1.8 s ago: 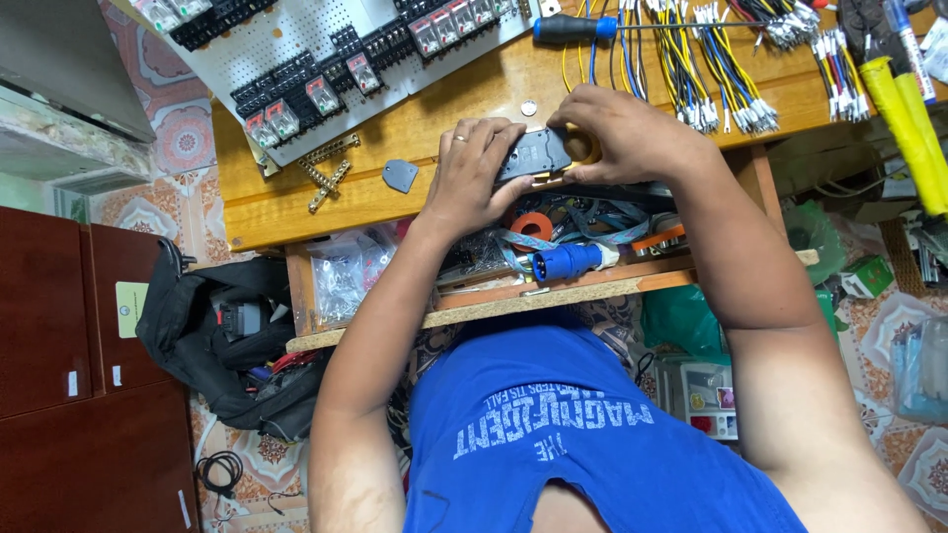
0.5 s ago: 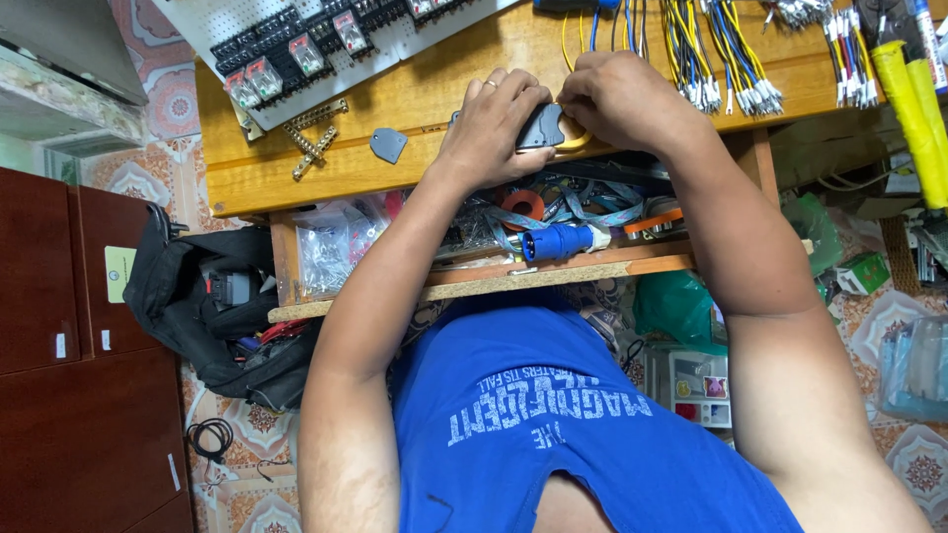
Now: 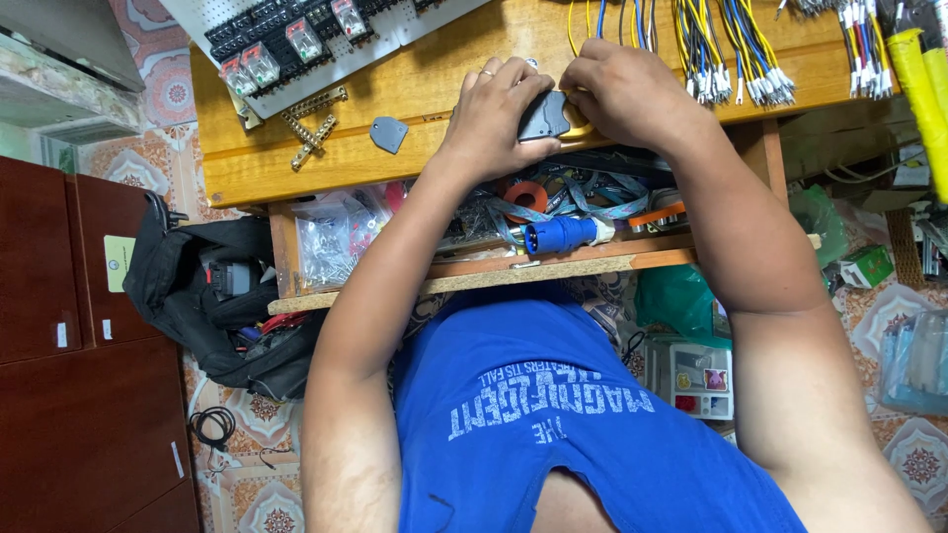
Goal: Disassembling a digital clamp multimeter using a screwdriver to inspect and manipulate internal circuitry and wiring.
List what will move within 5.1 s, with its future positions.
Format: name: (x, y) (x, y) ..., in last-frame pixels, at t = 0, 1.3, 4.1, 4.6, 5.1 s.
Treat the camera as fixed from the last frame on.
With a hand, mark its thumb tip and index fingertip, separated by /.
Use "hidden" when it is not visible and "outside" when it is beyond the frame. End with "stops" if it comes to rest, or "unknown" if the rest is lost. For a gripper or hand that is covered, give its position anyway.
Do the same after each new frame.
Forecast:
clamp multimeter with yellow jaws: (544, 116) (545, 88) (538, 115) (537, 120) (530, 115)
dark grey multimeter back cover: (539, 117) (539, 97) (525, 119) (527, 123) (521, 117)
left hand: (560, 147)/(551, 85) (534, 173)/(518, 68) (516, 155)/(516, 92) (513, 158)/(514, 99) (507, 151)/(512, 90)
right hand: (573, 91)/(568, 82) (581, 37)/(589, 41) unknown

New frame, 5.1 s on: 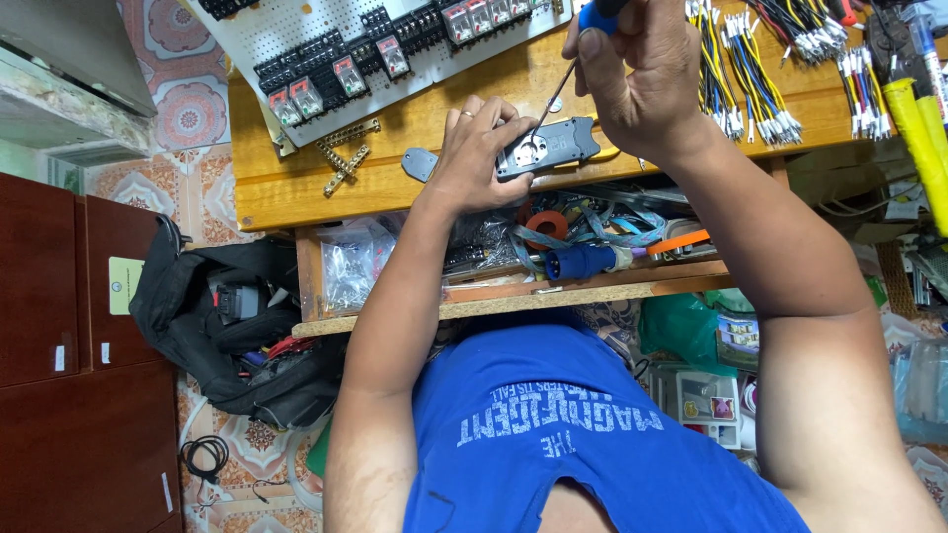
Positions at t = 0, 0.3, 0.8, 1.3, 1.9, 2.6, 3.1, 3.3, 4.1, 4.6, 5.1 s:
blue and black screwdriver: (595, 21) (574, 26) (551, 2) (533, 26) (573, 42) (609, 89) (610, 110) (596, 121) (554, 86) (552, 84) (537, 94)
left hand: (531, 179)/(537, 122) (536, 176)/(537, 119) (547, 122)/(547, 110) (545, 125)/(539, 126) (566, 182)/(541, 104) (564, 182)/(549, 110) (567, 181)/(550, 108) (567, 182)/(549, 110) (568, 180)/(554, 120) (562, 160)/(549, 119) (533, 183)/(521, 128)
right hand: (584, 45)/(591, 15) (560, 50)/(573, 6) (526, 45)/(555, 43) (525, 55)/(523, 63) (541, 74)/(571, 74) (570, 110)/(579, 104) (566, 125)/(582, 113) (568, 135)/(573, 118) (547, 72)/(550, 76) (551, 79)/(538, 86) (619, 44)/(598, 96)

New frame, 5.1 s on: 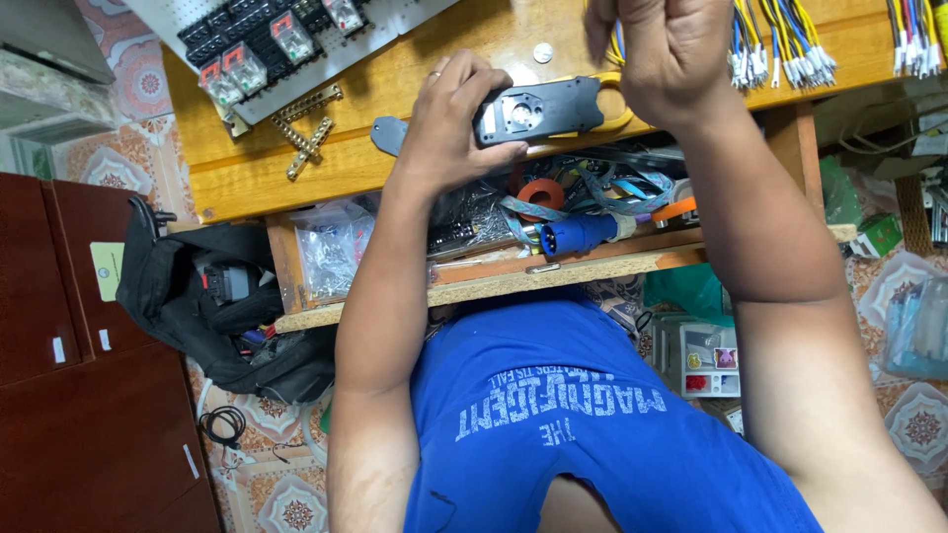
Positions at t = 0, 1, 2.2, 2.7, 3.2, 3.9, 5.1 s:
clamp multimeter with yellow jaws: (551, 110) (542, 90) (523, 89) (542, 57) (519, 33) (512, 120) (557, 134)
dark grey multimeter back cover: (539, 111) (533, 91) (512, 90) (525, 58) (497, 36) (512, 99) (572, 113)
blue and black screwdriver: (526, 48) (495, 68) (526, 63) hidden hidden outside outside
left hand: (524, 150)/(507, 85) (533, 124)/(506, 77) (529, 111)/(505, 74) (509, 93)/(477, 30) (457, 83)/(438, 11) (479, 77)/(501, 30) (552, 100)/(531, 47)
right hand: outside/(597, 46) (539, 125)/(527, 60) (545, 87)/(544, 59) (634, 10)/(656, 28) unknown

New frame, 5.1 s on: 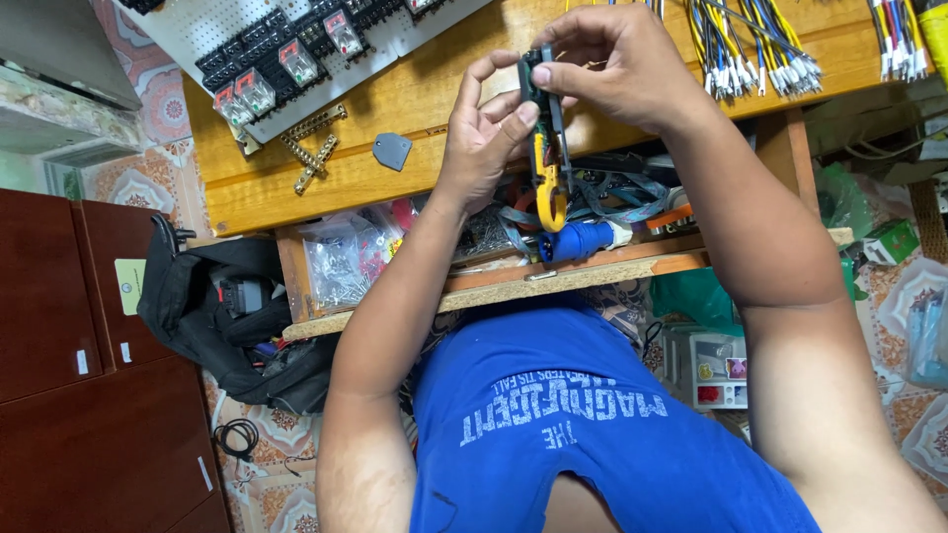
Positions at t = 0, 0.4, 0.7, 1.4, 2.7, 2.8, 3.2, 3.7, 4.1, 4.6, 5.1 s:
clamp multimeter with yellow jaws: (544, 142) (529, 132) (518, 136) (513, 140) (511, 144) (510, 143) (506, 140) (498, 125) (498, 127) (508, 120) (534, 132)
dark grey multimeter back cover: (557, 121) (568, 101) (577, 95) (587, 99) (600, 98) (601, 97) (607, 83) (598, 63) (599, 66) (601, 72) (563, 85)
left hand: (537, 110)/(517, 62) (504, 99)/(499, 55) (484, 104)/(504, 53) (478, 121)/(507, 58) (473, 126)/(507, 56) (472, 127)/(507, 58) (464, 124)/(498, 52) (461, 106)/(485, 47) (462, 101)/(484, 46) (472, 102)/(481, 46) (505, 136)/(505, 54)
right hand: (537, 85)/(536, 53) (557, 41)/(542, 21) (584, 31)/(553, 5) (593, 37)/(553, 16) (608, 29)/(552, 17) (608, 25)/(552, 14) outside outside outside/(574, 0) (594, 12)/(589, 17) (546, 108)/(544, 57)

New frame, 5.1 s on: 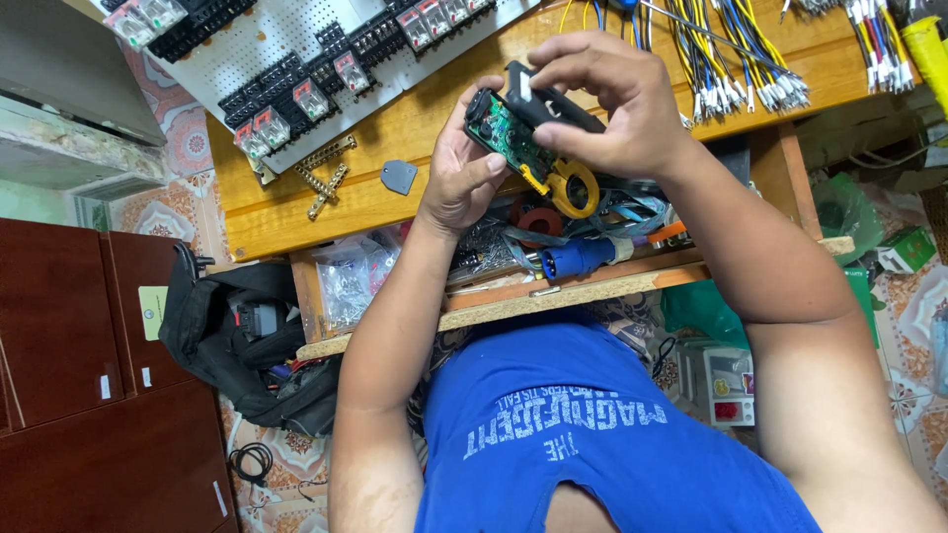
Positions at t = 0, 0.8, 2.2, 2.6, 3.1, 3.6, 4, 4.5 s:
clamp multimeter with yellow jaws: (530, 154) (527, 153) (555, 135) (553, 134) (552, 135) (551, 136) (537, 118) (519, 94)
dark grey multimeter back cover: (554, 110) (528, 136) (639, 70) (596, 55) (578, 80) (576, 82) (548, 64) (548, 64)
left hand: (502, 158)/(501, 83) (517, 176)/(492, 94) (514, 167)/(492, 92) (508, 169)/(485, 93) (506, 172)/(481, 104) (504, 172)/(481, 95) (490, 153)/(460, 82) (487, 139)/(443, 74)
right hand: (540, 132)/(535, 85) (510, 173)/(512, 114) (613, 30)/outside (569, 77)/(585, 36) (585, 92)/(565, 53) (574, 95)/(560, 53) (607, 16)/(592, 21) (556, 123)/(549, 44)

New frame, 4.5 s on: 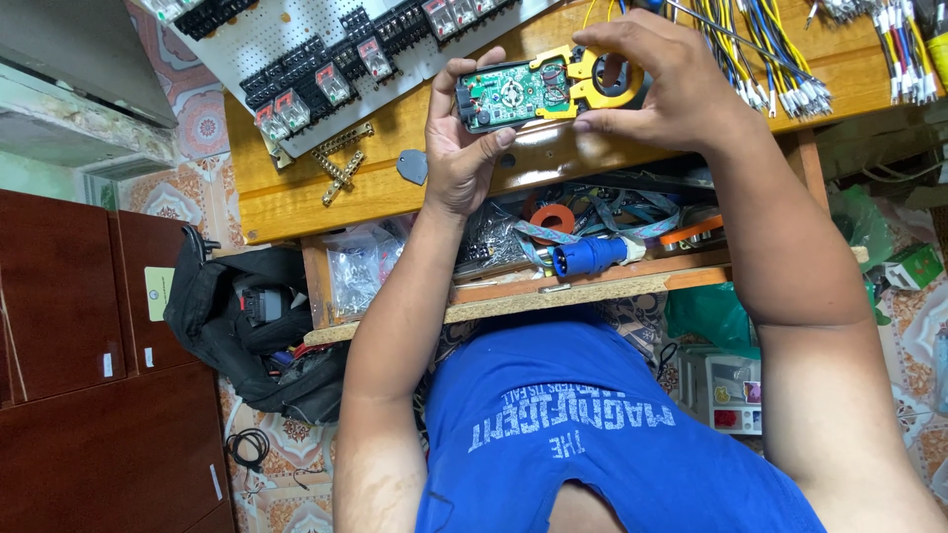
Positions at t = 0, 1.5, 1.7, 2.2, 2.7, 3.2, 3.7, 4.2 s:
clamp multimeter with yellow jaws: (545, 89) (546, 129) (543, 133) (542, 132) (541, 135) (543, 136) (540, 135) (540, 128)
left hand: (511, 132)/(471, 66) (567, 161)/(532, 98) (558, 161)/(525, 105) (545, 158)/(522, 103) (568, 155)/(534, 94) (528, 117)/(526, 105) (530, 115)/(526, 96) (512, 113)/(515, 81)
right hand: (580, 120)/(578, 41) (580, 78)/(566, 82) (576, 79)/(566, 80) (573, 71)/(566, 82) (570, 75)/(566, 86) (567, 77)/(562, 93) (568, 76)/(563, 90) (571, 79)/(568, 70)

